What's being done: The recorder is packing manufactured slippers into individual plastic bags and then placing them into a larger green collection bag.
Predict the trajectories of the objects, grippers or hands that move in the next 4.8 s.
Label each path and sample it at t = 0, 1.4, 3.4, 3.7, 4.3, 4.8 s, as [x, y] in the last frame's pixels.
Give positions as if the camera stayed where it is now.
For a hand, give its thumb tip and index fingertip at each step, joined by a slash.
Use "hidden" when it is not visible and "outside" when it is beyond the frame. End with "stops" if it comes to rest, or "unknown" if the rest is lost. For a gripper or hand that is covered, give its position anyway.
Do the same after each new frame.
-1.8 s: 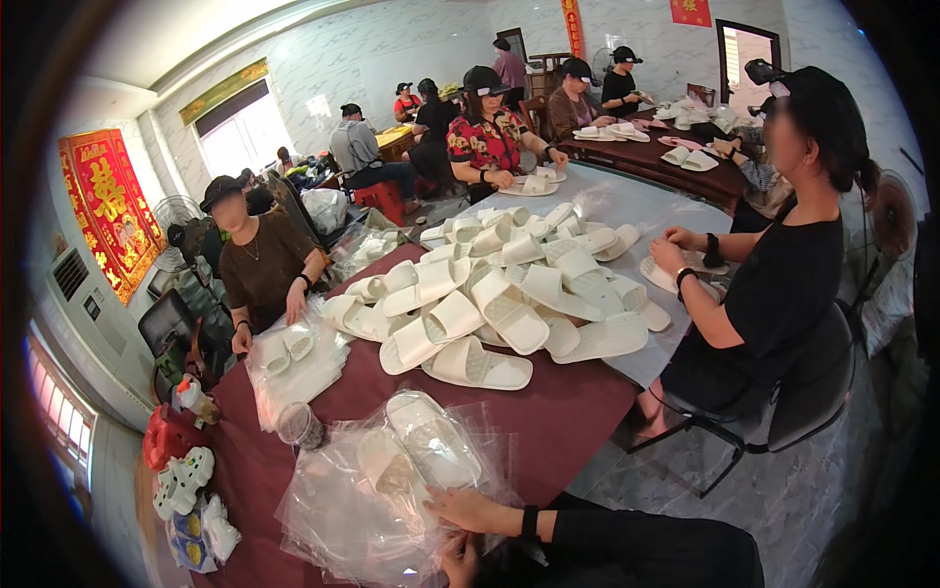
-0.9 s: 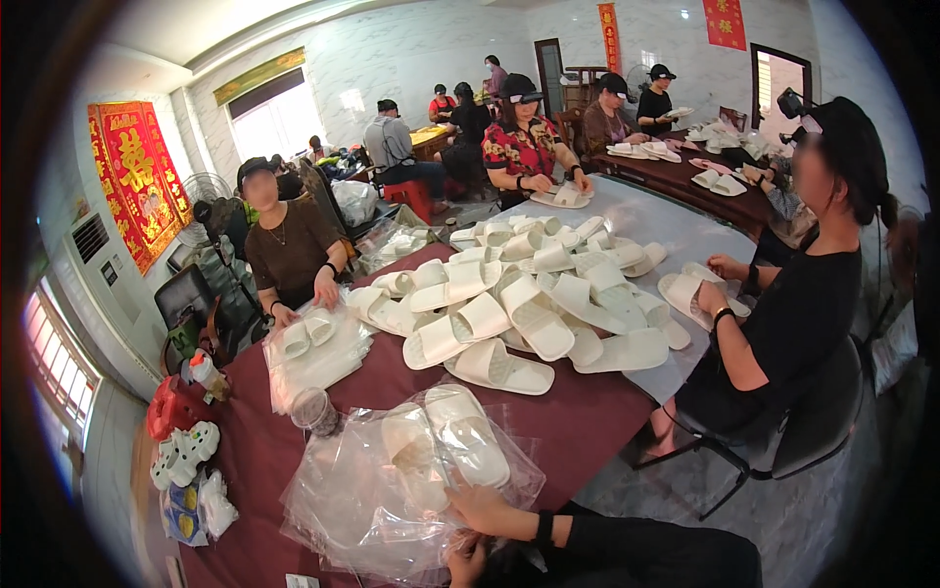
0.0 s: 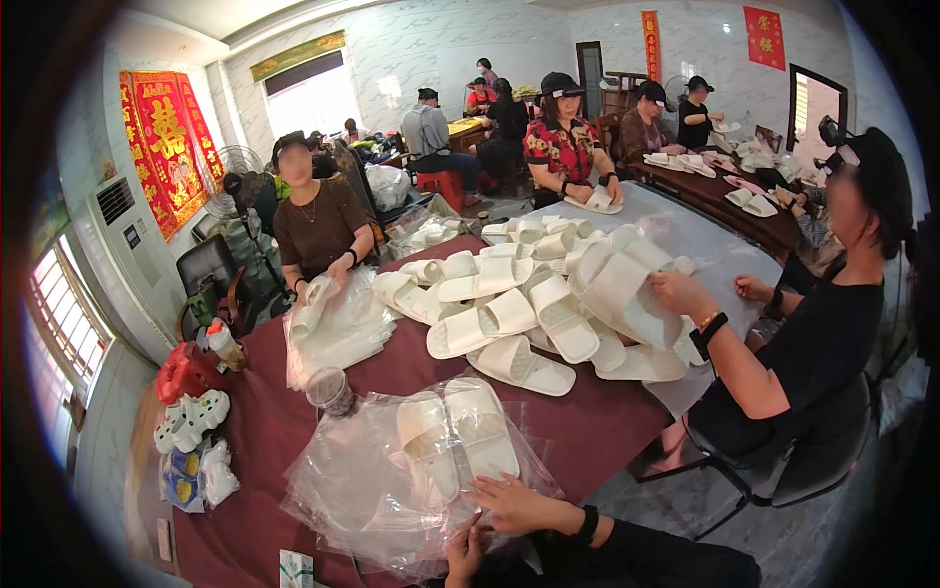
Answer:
pair of white slippers in a clear plastic bag: [457, 441] [457, 446] [463, 462] [459, 460] [462, 458] [466, 456]
left hand: [476, 527]/[482, 517] [480, 529]/[481, 513] [485, 539]/[481, 534] [477, 540]/[468, 532] [486, 533]/[485, 528] [497, 533]/[492, 526]
right hand: [489, 524]/[462, 493] [483, 505]/[469, 491] [484, 517]/[476, 512] [482, 516]/[473, 510] [487, 512]/[478, 504] [494, 503]/[492, 503]

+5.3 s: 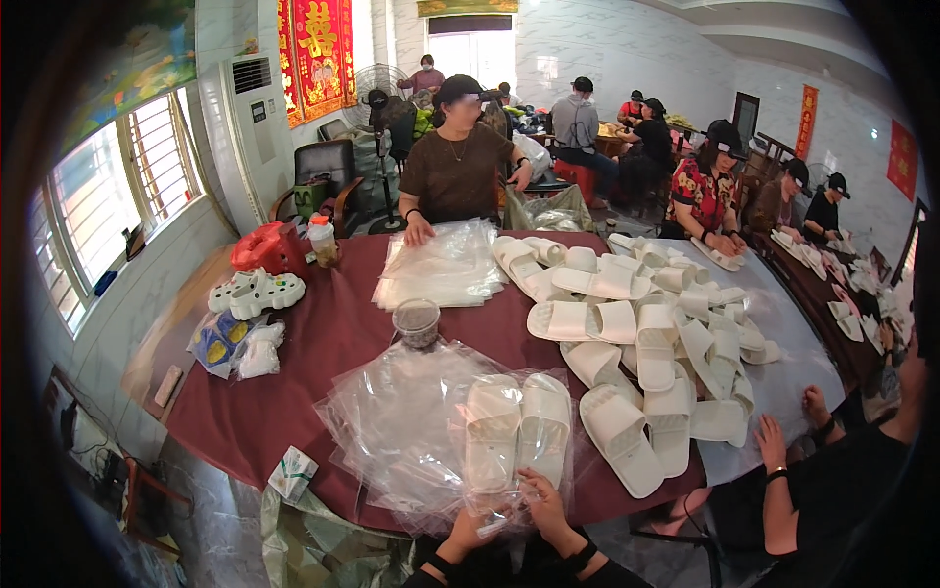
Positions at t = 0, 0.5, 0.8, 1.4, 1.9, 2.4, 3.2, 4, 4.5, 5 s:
pair of white slippers in a clear plastic bag: [517, 434] [517, 435] [517, 435] [527, 423] [519, 434] [487, 467] [453, 533] [411, 554] [409, 470] outside
large green woven sack: [335, 544] [335, 544] [335, 544] [335, 544] [335, 544] [335, 544] [335, 544] [335, 544] [316, 559] [301, 554]
left hand: [507, 521]/[509, 505] [506, 522]/[507, 509] [511, 518]/[513, 505] [492, 515]/[484, 485] [487, 507]/[486, 479] [473, 496]/[466, 474] [406, 497]/[406, 476] [376, 552]/[371, 536] outside outside/[404, 582]
right hand: [521, 488]/[518, 488] [518, 489]/[520, 489] [523, 488]/[520, 486] [570, 463]/[569, 452] [627, 462]/[615, 460] [603, 481]/[593, 485] [553, 525]/[536, 512] [517, 543]/[502, 532] [524, 553]/[512, 550] [419, 546]/[409, 548]

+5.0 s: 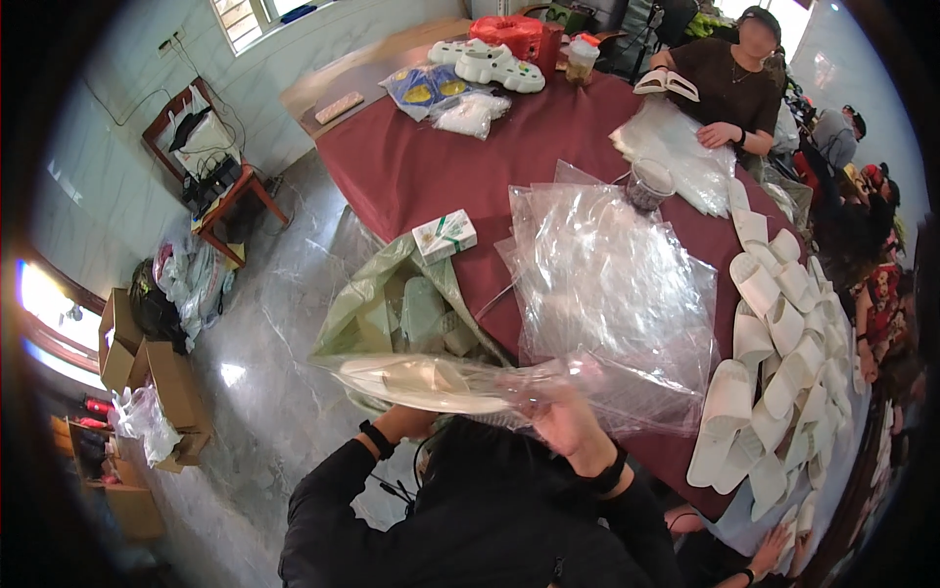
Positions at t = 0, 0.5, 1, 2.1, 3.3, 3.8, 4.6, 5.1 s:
pair of white slippers in a clear plastic bag: [429, 385] [406, 333] [422, 333] [422, 333] hidden hidden hidden hidden
large green woven sack: [404, 320] [395, 332] [408, 341] [424, 343] [421, 331] [419, 310] stops
left hand: [435, 424]/[454, 398] [410, 414]/[420, 402] [430, 321]/[419, 297] [411, 190]/[408, 192] [425, 250]/[417, 203] [551, 335]/[560, 307] [581, 372]/[601, 351] [590, 365]/[604, 343]
right hand: [529, 381]/[518, 377] [431, 372]/[426, 345] [462, 407]/[457, 383] [512, 421]/[509, 400] [520, 417]/[518, 396] [596, 385]/[614, 360] [572, 397]/[586, 377] [652, 412]/[669, 398]

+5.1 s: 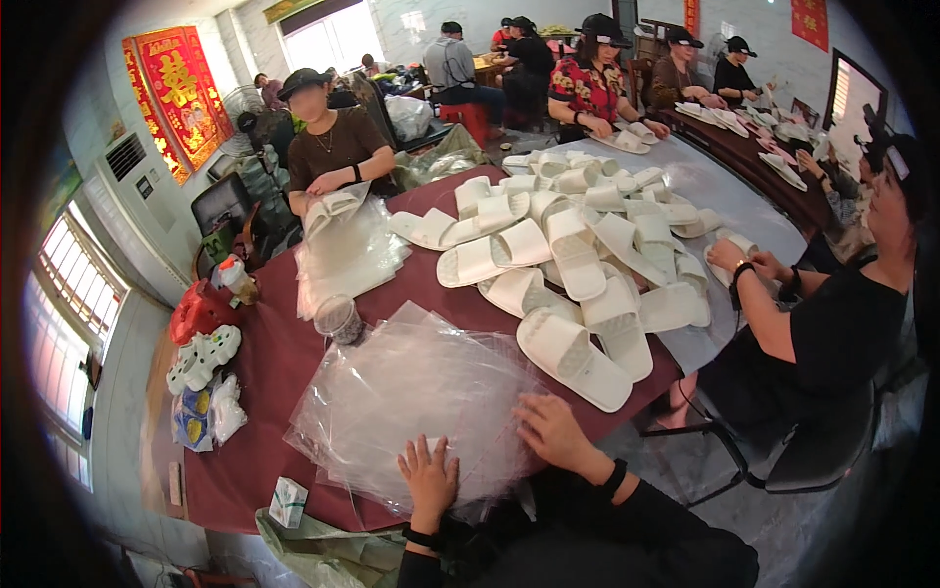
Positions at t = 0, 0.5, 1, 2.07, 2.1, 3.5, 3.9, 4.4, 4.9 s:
pair of white slippers: [596, 345] [594, 347] [594, 345] [522, 463] [521, 462] [505, 488] [511, 497] [520, 478] [516, 481]
left hand: [457, 462]/[444, 440] [461, 462]/[448, 442] [463, 458]/[449, 438] [469, 470]/[467, 449] [469, 470]/[466, 448] [447, 451]/[437, 437] [446, 450]/[432, 425] [454, 441]/[452, 425] [446, 448]/[443, 429]
right hand: [521, 434]/[516, 413] [582, 370]/[579, 352] [582, 341]/[579, 324] [550, 467]/[534, 459] [547, 469]/[532, 460] [541, 493]/[521, 487] [544, 499]/[523, 497] [550, 485]/[532, 476] [547, 486]/[530, 478]

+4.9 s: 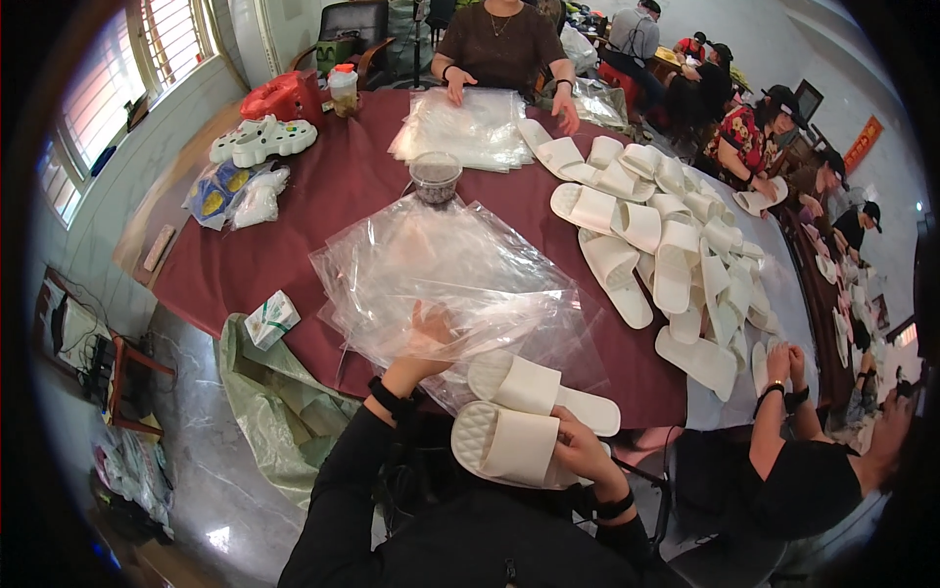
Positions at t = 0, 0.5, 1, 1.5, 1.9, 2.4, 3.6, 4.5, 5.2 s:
pair of white slippers: [526, 420] [549, 392] [547, 386] [544, 386] [536, 388] [523, 389] [536, 372] [524, 382] [524, 382]
left hand: [459, 351]/[467, 332] [479, 355]/[483, 344] [478, 365]/[474, 358] [468, 371]/[468, 362] [460, 350]/[456, 344] [476, 362]/[468, 336] [474, 364]/[486, 337] [464, 302]/[466, 268] [437, 300]/[452, 264]
right hand: [543, 441]/[531, 425] [552, 405]/[546, 388] [556, 392]/[548, 379] [533, 405]/[536, 382] [525, 412]/[528, 391] [501, 414]/[510, 399] [498, 400]/[516, 380] [502, 412]/[510, 394] [510, 416]/[515, 394]

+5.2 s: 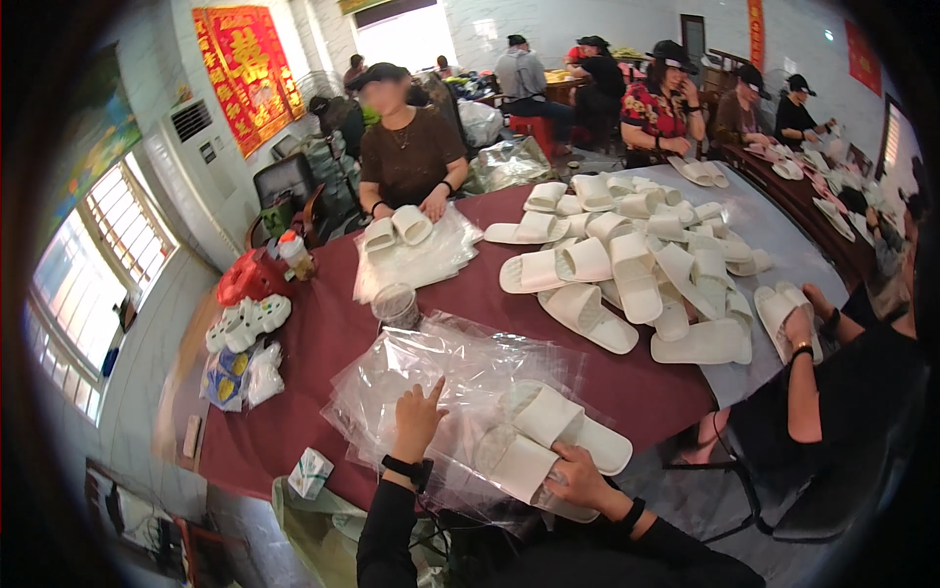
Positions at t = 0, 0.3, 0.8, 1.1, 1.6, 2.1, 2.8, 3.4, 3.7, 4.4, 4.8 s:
pair of white slippers: [546, 448] [548, 448] [540, 461] [532, 462] [533, 462] [533, 442] [537, 440] [531, 440] [532, 432] [529, 429] [520, 431]
clear plastic bag: [463, 409] [462, 411] [460, 410] [458, 408] [460, 416] [458, 407] [466, 400] [482, 401] [495, 397] [512, 393] [509, 389]
left hand: [443, 410]/[442, 376] [451, 413]/[445, 380] [468, 404]/[452, 377] [479, 415]/[470, 383] [500, 436]/[496, 403] [497, 434]/[494, 404] [496, 467]/[486, 447] [480, 465]/[480, 440] [493, 474]/[498, 445] [478, 461]/[451, 445] [485, 460]/[486, 453]
right hand: [547, 482]/[543, 462] [549, 486]/[550, 468] [545, 496]/[549, 482] [542, 498]/[544, 483] [534, 500]/[529, 474] [528, 484]/[522, 458] [519, 478]/[522, 455] [512, 476]/[518, 451] [515, 462]/[527, 438] [516, 460]/[526, 439] [509, 465]/[513, 441]

